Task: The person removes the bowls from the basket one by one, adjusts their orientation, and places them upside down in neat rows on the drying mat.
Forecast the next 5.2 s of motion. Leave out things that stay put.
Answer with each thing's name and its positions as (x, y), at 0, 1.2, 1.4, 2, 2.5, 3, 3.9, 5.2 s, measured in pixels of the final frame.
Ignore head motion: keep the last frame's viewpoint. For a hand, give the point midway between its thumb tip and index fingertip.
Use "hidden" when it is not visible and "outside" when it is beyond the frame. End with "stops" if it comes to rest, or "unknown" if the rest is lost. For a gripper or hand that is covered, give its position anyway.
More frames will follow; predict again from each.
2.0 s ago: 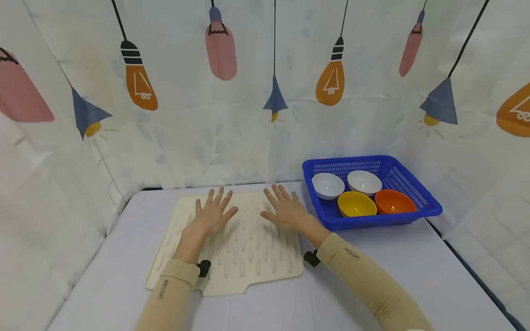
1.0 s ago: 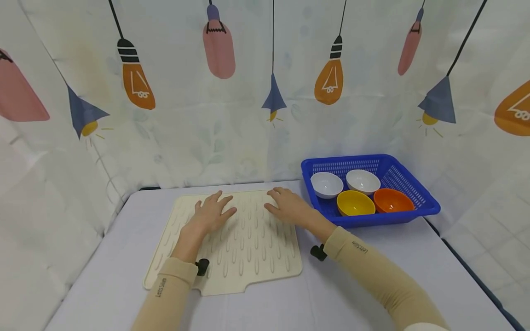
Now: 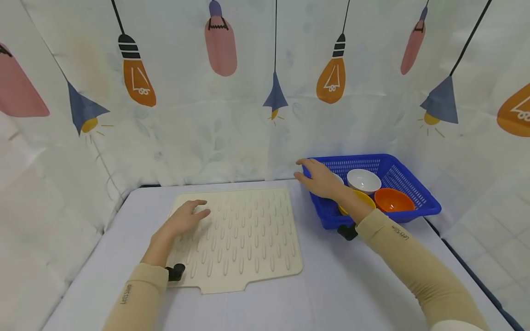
left hand: (198, 207) (154, 211) (153, 214) (153, 229) stops
right hand: (287, 169) (328, 168) (330, 168) (341, 163) (360, 158) (370, 161) (367, 173) (366, 176)

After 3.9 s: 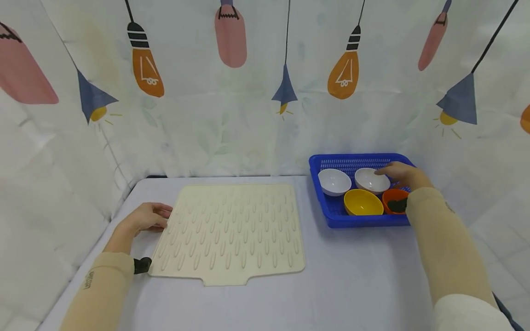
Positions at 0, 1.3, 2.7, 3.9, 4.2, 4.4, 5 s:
small white bowl: (372, 180) (367, 179) (359, 164) (327, 163) (319, 165) (314, 168) (298, 176)
right hand: (377, 172) (375, 176) (367, 158) (335, 157) (327, 159) (322, 161) (306, 171)

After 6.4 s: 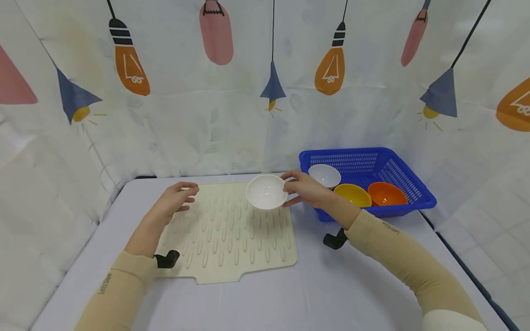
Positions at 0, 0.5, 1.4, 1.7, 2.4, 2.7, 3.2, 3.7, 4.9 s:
small white bowl: (267, 193) (259, 199) (255, 202) (253, 203) (252, 204) (253, 204) (252, 206) (251, 209) (257, 210)
left hand: (187, 187) (212, 192) (230, 198) (231, 197) (229, 196) (230, 196) (229, 199) (230, 202) (243, 220)
right hand: (273, 185) (265, 191) (261, 196) (260, 197) (258, 195) (260, 192) (260, 193) (259, 195) (259, 197)

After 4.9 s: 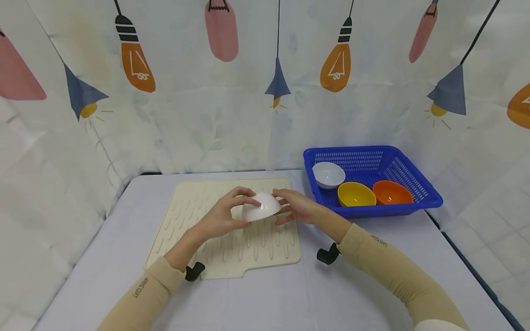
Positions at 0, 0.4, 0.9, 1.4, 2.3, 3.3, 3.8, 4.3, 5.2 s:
right hand: (263, 195) (261, 195) (259, 197) (259, 201) (259, 199) (261, 196) (261, 196) (261, 202) (256, 204)

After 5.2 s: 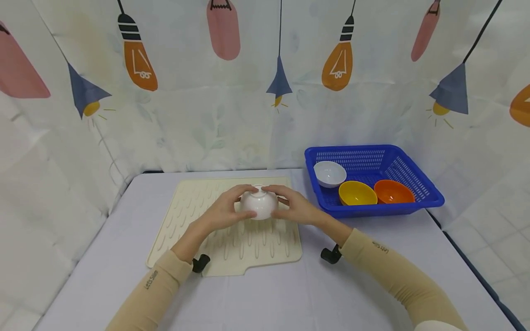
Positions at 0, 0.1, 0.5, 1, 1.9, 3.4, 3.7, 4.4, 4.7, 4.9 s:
small white bowl: (259, 203) (259, 203) (257, 204) (249, 200) (233, 196) (208, 194) stops
left hand: (248, 205) (248, 205) (246, 207) (237, 202) (220, 196) (195, 194) (196, 195) (197, 196) (200, 194) (200, 193)
right hand: (258, 202) (257, 203) (255, 205) (246, 201) (229, 197) (204, 196) (205, 195) (213, 196) (221, 195) (226, 192)

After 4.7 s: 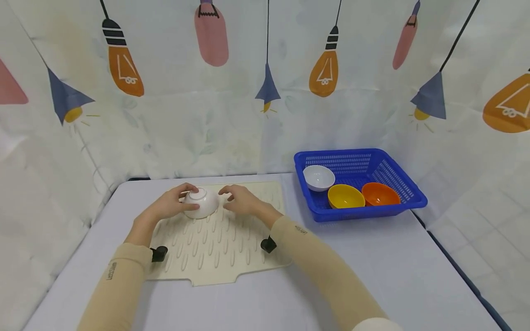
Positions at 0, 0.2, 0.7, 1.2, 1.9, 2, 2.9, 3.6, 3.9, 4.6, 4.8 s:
right hand: (211, 201) (216, 198) (224, 195) (229, 195) (238, 188) (239, 188) (269, 172) (296, 161) (306, 155) (322, 156) (325, 157)

